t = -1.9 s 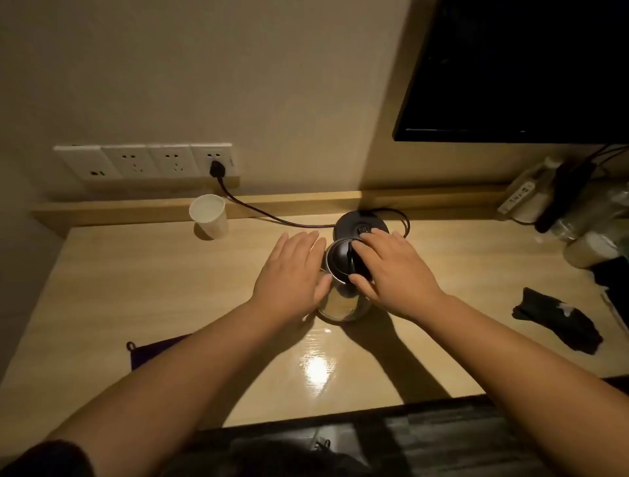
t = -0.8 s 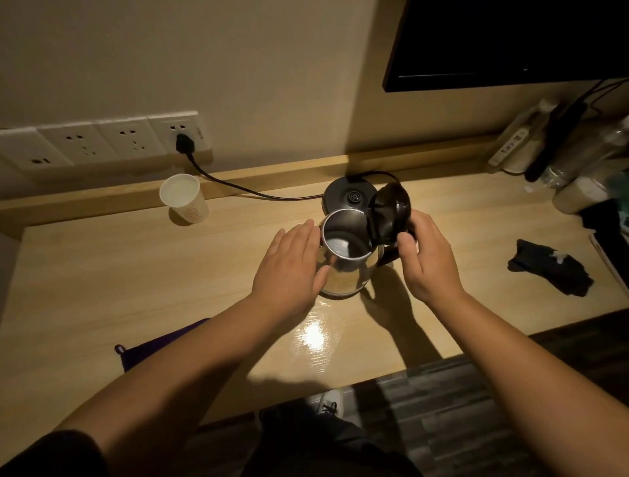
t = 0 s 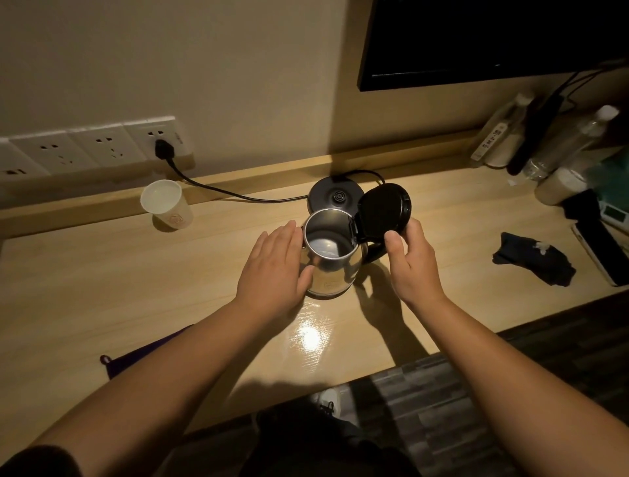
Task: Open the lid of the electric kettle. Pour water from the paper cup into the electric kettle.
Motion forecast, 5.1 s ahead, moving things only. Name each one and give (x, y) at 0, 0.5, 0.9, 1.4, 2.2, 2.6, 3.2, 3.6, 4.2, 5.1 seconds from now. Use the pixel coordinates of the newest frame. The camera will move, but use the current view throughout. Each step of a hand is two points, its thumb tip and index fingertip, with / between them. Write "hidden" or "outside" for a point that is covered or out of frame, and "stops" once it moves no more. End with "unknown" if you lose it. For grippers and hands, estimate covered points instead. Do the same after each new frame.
white paper cup: (166, 204) (166, 204) (166, 204) (166, 204) (166, 204) (166, 204) (165, 202) (165, 201) (200, 207) (283, 199)
left hand: (309, 264)/(298, 226) (308, 258)/(296, 222) (304, 259)/(292, 226) (246, 280)/(227, 249) (166, 271)/(148, 245) (160, 254)/(142, 231) (188, 225)/(155, 207) (188, 212)/(153, 198) (217, 224)/(187, 197) (280, 228)/(278, 175)
right hand: (389, 231)/(385, 224) (385, 227)/(381, 217) (382, 244)/(386, 211) (280, 289)/(277, 261) (200, 272)/(207, 248) (219, 278)/(232, 259) (247, 318)/(262, 290) (249, 319)/(262, 290) (249, 319)/(262, 290) (247, 315)/(260, 285)

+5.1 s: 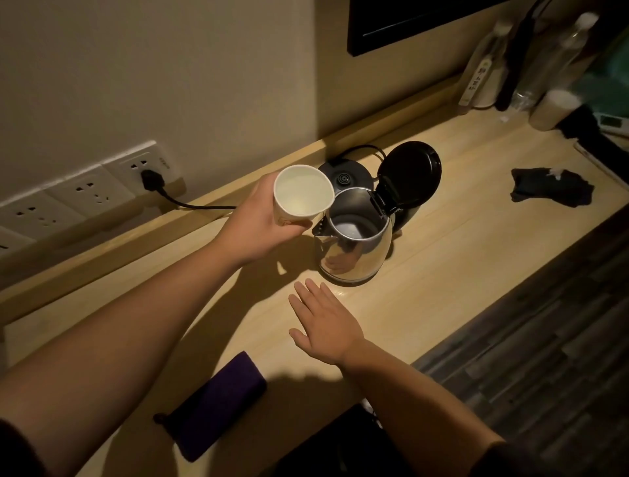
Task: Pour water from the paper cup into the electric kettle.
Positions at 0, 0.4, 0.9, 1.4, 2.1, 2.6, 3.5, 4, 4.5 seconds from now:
white paper cup: (301, 195) (308, 196) (313, 198) (316, 198) (316, 199) stops
left hand: (307, 226)/(288, 172) (311, 226)/(297, 170) (312, 226)/(304, 172) (312, 226)/(308, 173) (311, 229)/(309, 174) (311, 229)/(312, 172) (311, 231)/(316, 173) stops

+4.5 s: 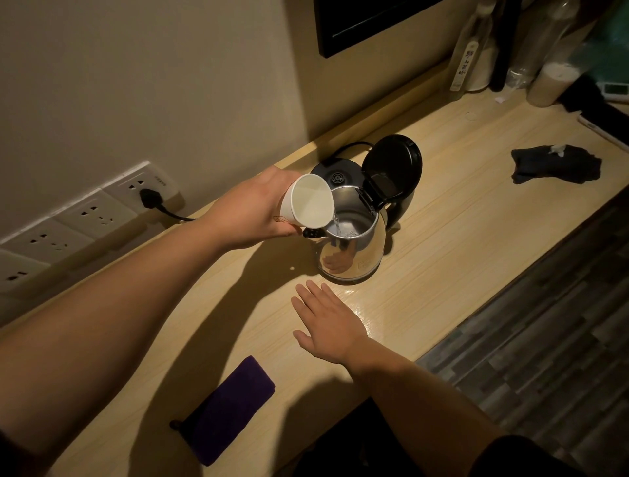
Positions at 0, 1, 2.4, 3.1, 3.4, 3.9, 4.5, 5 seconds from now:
left hand: (302, 234)/(305, 175) (301, 234)/(307, 176) (301, 232)/(310, 174) (302, 231)/(312, 174) (302, 231)/(312, 173) (302, 230)/(314, 173) (302, 229)/(316, 172) (305, 228)/(321, 168)

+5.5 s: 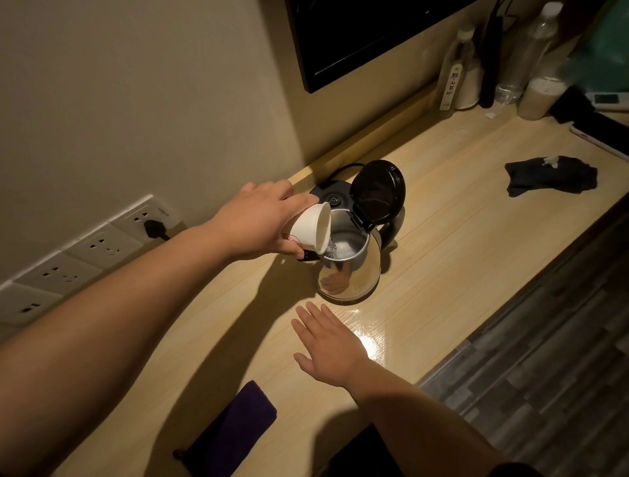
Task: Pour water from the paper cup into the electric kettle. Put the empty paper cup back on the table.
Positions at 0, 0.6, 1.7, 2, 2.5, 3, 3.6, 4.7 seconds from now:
white paper cup: (311, 228) (320, 229) (199, 290) (162, 306) (157, 293) (168, 282) stops
left hand: (303, 254)/(316, 195) (318, 256)/(332, 196) (205, 298)/(171, 274) (175, 318)/(125, 297) (154, 307)/(139, 287) (161, 292)/(156, 277) (158, 299)/(140, 284) (228, 369)/(214, 354)
right hand: (295, 350)/(293, 315) (295, 350)/(294, 315) (243, 282)/(241, 274) (169, 293)/(172, 287) (164, 282)/(161, 280) (174, 270)/(173, 270) (172, 265)/(183, 255) (272, 349)/(269, 327)

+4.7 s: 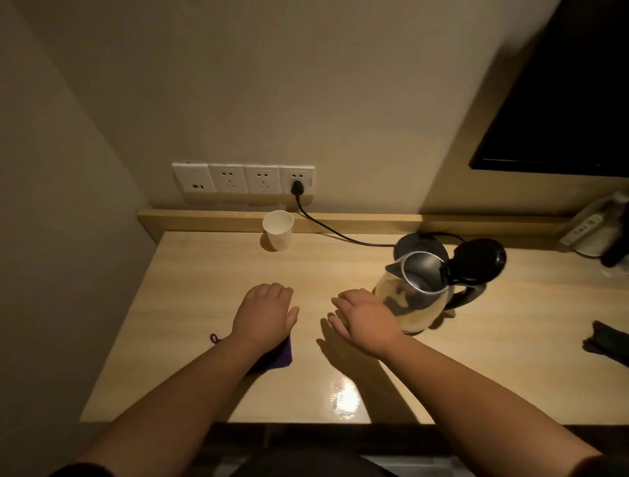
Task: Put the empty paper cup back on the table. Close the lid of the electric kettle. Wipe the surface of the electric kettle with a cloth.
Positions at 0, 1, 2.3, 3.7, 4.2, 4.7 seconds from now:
purple cloth: (273, 356) (273, 356) (273, 356) (273, 356) (273, 356) (261, 350)
left hand: (295, 305)/(289, 290) (400, 291)/(401, 258) (394, 298)/(396, 260) (297, 363)/(288, 360) (255, 371)/(252, 349) (269, 370)/(266, 337)
right hand: (331, 314)/(333, 300) (507, 265)/(491, 254) (416, 280)/(418, 267) (361, 356)/(361, 344) (310, 365)/(313, 346) (301, 370)/(311, 341)

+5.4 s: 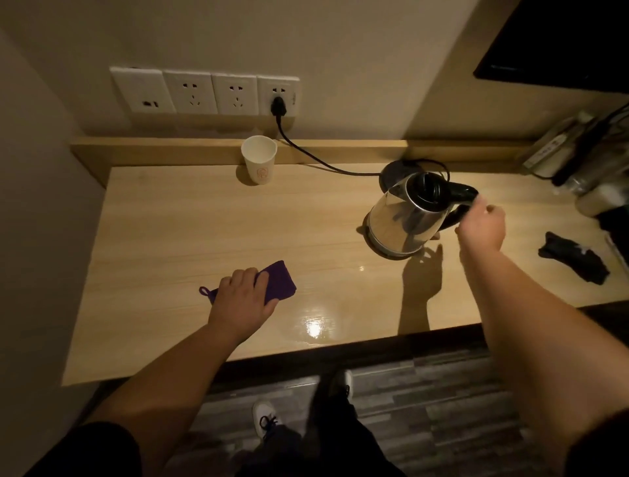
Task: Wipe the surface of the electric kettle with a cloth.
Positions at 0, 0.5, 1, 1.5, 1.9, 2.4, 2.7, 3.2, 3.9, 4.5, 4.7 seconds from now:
steel electric kettle with black lid: (410, 214) (398, 209) (389, 215) (417, 210) (410, 213) (403, 213) (393, 211) stops
purple cloth: (262, 285) (269, 286) (329, 267) (432, 183) (431, 175) (388, 177) (437, 176) (361, 182) (384, 192) (426, 189) (399, 204)
left hand: (273, 301)/(259, 282) (271, 305)/(259, 285) (322, 272)/(304, 251) (418, 196)/(407, 167) (426, 188)/(410, 177) (382, 184)/(370, 182) (431, 196)/(418, 180) (352, 186)/(339, 188) (377, 213)/(365, 196) (418, 215)/(413, 187) (390, 232)/(386, 202)
right hand: (483, 197)/(484, 207) (406, 159)/(414, 162) (378, 163)/(379, 149) (425, 155)/(419, 141) (424, 156)/(418, 144) (423, 157)/(419, 142) (423, 154)/(419, 143) (422, 153)/(420, 142) (423, 153)/(422, 143) (422, 156)/(420, 151) (426, 158)/(423, 154)

